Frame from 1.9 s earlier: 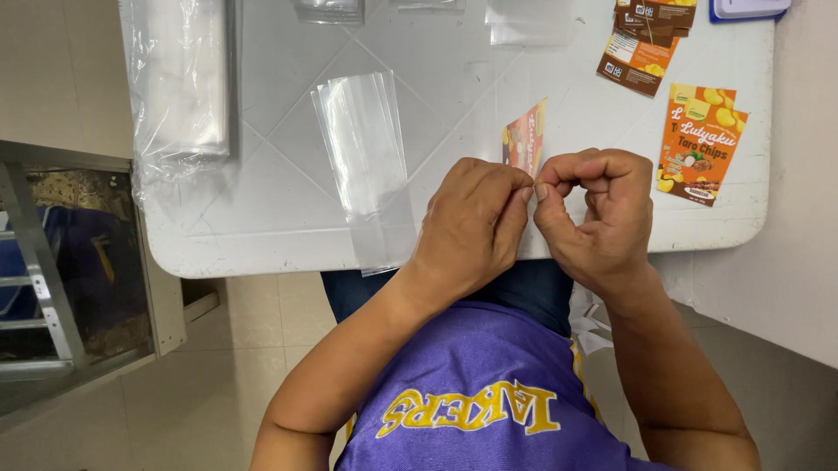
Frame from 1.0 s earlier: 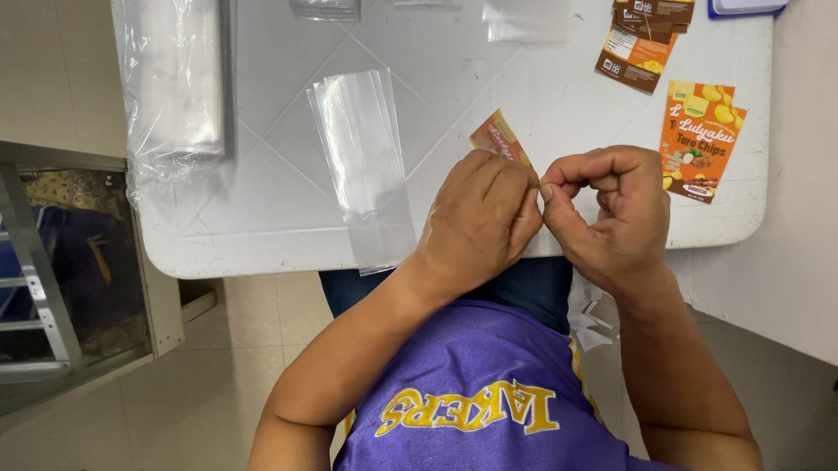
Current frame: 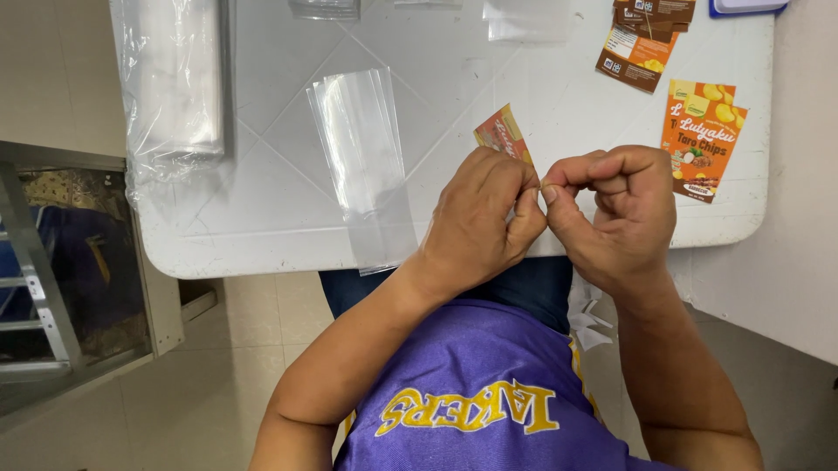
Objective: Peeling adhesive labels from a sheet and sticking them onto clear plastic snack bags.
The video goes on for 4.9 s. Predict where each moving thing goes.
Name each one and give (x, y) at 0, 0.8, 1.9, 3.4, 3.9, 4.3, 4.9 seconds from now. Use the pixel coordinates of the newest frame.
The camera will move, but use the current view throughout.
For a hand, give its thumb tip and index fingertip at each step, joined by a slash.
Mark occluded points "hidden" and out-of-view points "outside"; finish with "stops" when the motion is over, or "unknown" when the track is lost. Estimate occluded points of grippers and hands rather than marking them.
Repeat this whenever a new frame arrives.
orange taro chips label: (504, 139) (517, 161) (526, 172) (496, 147) stops
left hand: (528, 184)/(528, 197) (519, 190)/(520, 197) (521, 178)/(504, 151) (493, 181)/(479, 133) (492, 181)/(479, 133) stops
right hand: (548, 187)/(591, 177) (553, 194)/(598, 156) (518, 202)/(505, 195) (516, 162)/(540, 166) stops

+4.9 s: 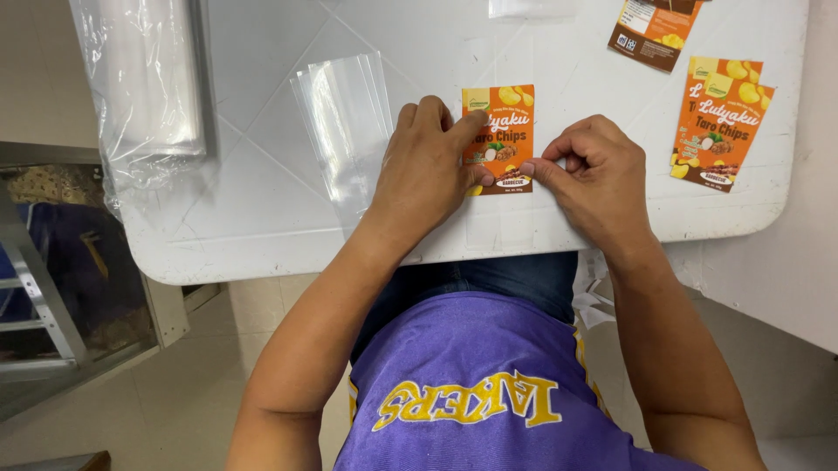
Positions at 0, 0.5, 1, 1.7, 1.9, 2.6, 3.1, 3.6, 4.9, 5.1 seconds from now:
orange taro chips label: (499, 139) (499, 140) (499, 140) (499, 138) (500, 139) (500, 139) (502, 141) (517, 139) (501, 143) (502, 140)
clear plastic snack bag: (499, 153) (499, 153) (499, 153) (499, 153) (499, 153) (499, 153) (503, 152) (519, 151) (504, 157) (508, 155)
left hand: (493, 174)/(481, 117) (494, 174)/(482, 118) (492, 173)/(482, 116) (493, 172)/(481, 116) (493, 172)/(480, 117) (490, 171)/(482, 114) (459, 145)/(454, 69) (482, 160)/(488, 59) (574, 321)/(608, 316) (577, 341)/(606, 321)
right hand: (523, 159)/(545, 159) (523, 159)/(545, 159) (523, 157)/(545, 159) (522, 157)/(546, 157) (525, 157)/(546, 157) (531, 63)/(553, 71) (509, 111)/(503, 97) (513, 103)/(508, 90) (485, 177)/(511, 105) (501, 162)/(513, 112)

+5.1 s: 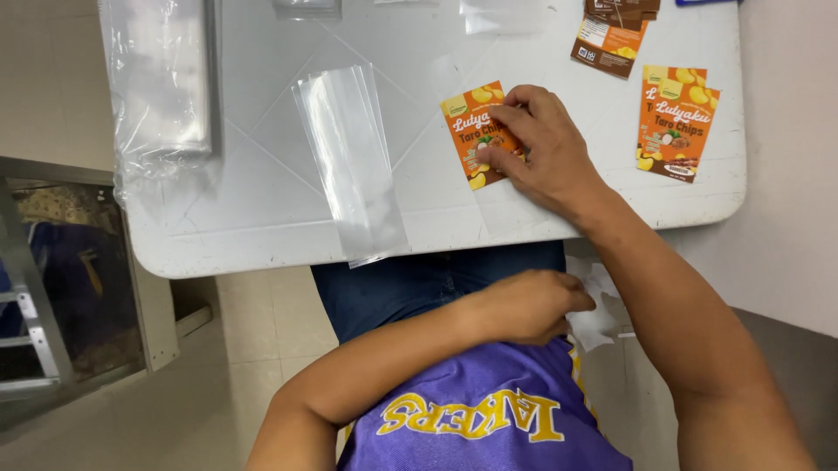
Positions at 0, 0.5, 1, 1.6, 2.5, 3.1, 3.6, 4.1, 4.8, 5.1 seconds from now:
orange taro chips label: (482, 133) (480, 142) (500, 145) outside outside outside hidden hidden hidden hidden
orange taro chips label: (678, 130) (678, 130) (678, 130) (681, 128) (692, 134) (679, 119) (550, 154) (471, 184) (464, 182) (464, 183)
clear plastic snack bag: (487, 147) (486, 153) (505, 155) outside outside stops
clear plastic snack bag: hidden hidden hidden (350, 129) (359, 164) (465, 146) (465, 138) (464, 127) stops
left hand: (565, 329)/(591, 309) (521, 257)/(512, 208) (493, 230)/(499, 210) outside (382, 267)/(376, 227) (477, 242)/(475, 216) (502, 245)/(475, 194) (480, 182)/(470, 176) (493, 178)/(467, 187) (492, 181)/(466, 189)
right hand: (482, 155)/(491, 112) (499, 140)/(493, 125) (545, 130)/(541, 120) (659, 169)/(664, 158) (682, 150)/(721, 144) (656, 131)/(693, 117) (538, 171)/(557, 143) (503, 193)/(510, 166) (511, 188)/(527, 161) (509, 190)/(528, 163)

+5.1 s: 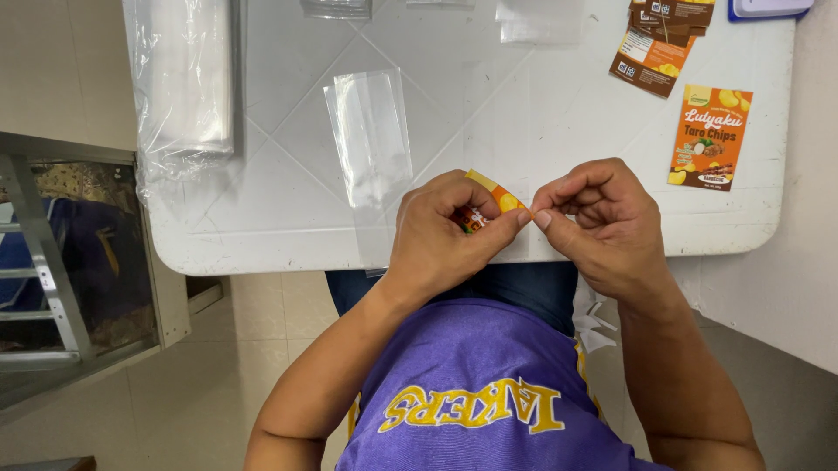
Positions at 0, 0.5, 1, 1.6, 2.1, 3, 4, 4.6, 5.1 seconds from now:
orange taro chips label: (490, 199) (491, 198) (494, 196) (497, 193) (507, 157) (517, 210) (506, 169) (500, 152) (497, 152)
left hand: (525, 214)/(497, 218) (523, 210)/(494, 216) (524, 204)/(493, 217) (527, 205)/(495, 216) (530, 204)/(528, 195) (506, 206)/(511, 211) (491, 155)/(482, 125) (481, 165)/(490, 133) (493, 185)/(489, 142)
right hand: (539, 216)/(561, 192) (538, 215)/(562, 195) (535, 210)/(558, 195) (539, 207)/(574, 185) (553, 190)/(599, 171) (549, 185)/(560, 181) (499, 177)/(533, 188) (523, 166)/(548, 164) (526, 166)/(550, 165)

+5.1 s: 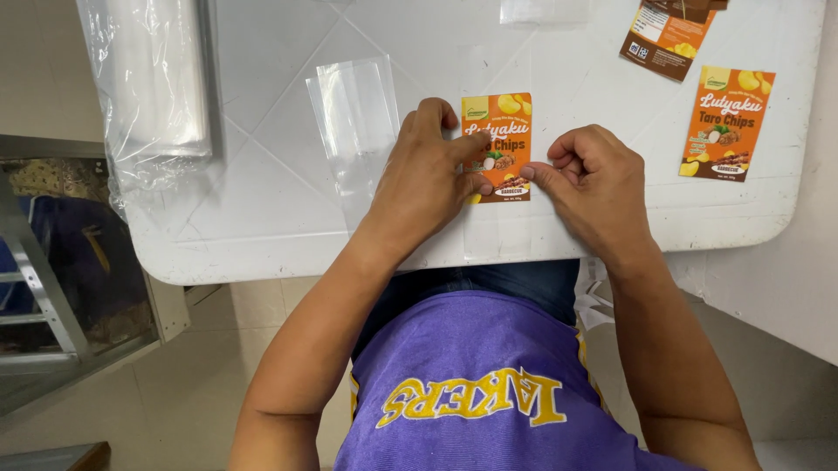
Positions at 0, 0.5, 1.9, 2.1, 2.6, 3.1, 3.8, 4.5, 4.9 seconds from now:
left hand: (494, 185)/(489, 137) (494, 187)/(488, 138) (491, 179)/(488, 134) (491, 181)/(487, 134) (491, 180)/(488, 134) (485, 179)/(482, 145) (484, 179)/(483, 144) (475, 154)/(463, 73) (373, 283)/(336, 244)
right hand: (529, 163)/(555, 161) (527, 163)/(555, 160) (528, 160)/(555, 157) (527, 159)/(555, 157) (531, 152)/(559, 151) (508, 125)/(545, 114) (525, 100)/(521, 92) (515, 123)/(505, 104) (455, 191)/(507, 117)

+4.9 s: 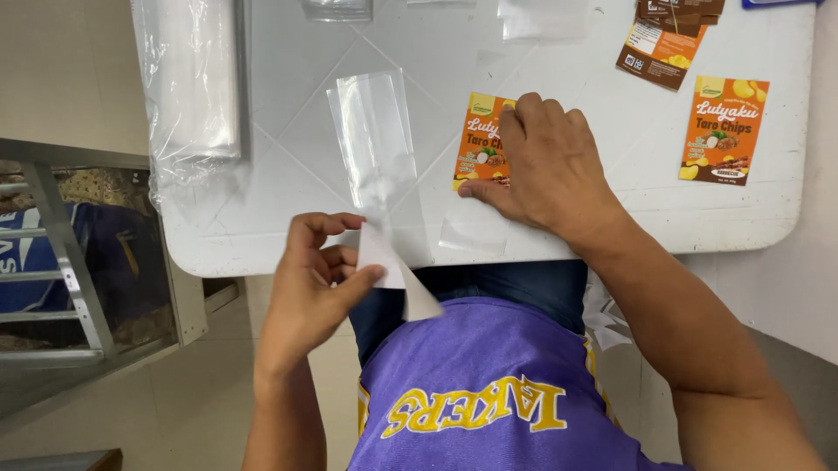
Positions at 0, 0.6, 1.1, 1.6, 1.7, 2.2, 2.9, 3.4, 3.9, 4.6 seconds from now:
orange taro chips label: (487, 144) (485, 169) (486, 167) outside outside outside hidden hidden hidden hidden
orange taro chips label: (724, 130) (724, 130) (724, 130) (724, 130) (724, 130) (724, 130) (683, 169) (664, 178) (610, 179) (518, 204)
clear plastic snack bag: (486, 157) (488, 177) (491, 170) outside outside (542, 13) stops
clear plastic snack bag: hidden (379, 168) (379, 168) (379, 168) (379, 168) (379, 168) (381, 178) (442, 172) (523, 167) (519, 141)
white label backing paper: (393, 271) (393, 260) (375, 249) (402, 219) (417, 220) (643, 316) hidden hidden hidden hidden
left hand: (380, 271)/(348, 233) (371, 234)/(367, 226) (348, 225)/(349, 216) (371, 238)/(375, 203) (391, 249)/(396, 205) (607, 353)/(647, 310) (403, 280)/(414, 245) (459, 259)/(464, 226) (550, 263)/(537, 221) (504, 194)/(484, 178)
right hand: (460, 191)/(509, 123) (456, 278)/(451, 211) (543, 214)/(526, 202) outside (487, 27)/outside (746, 121)/(774, 79) (640, 256)/(692, 185) (705, 228)/(697, 215) (656, 203)/(657, 197) (568, 198)/(582, 164)

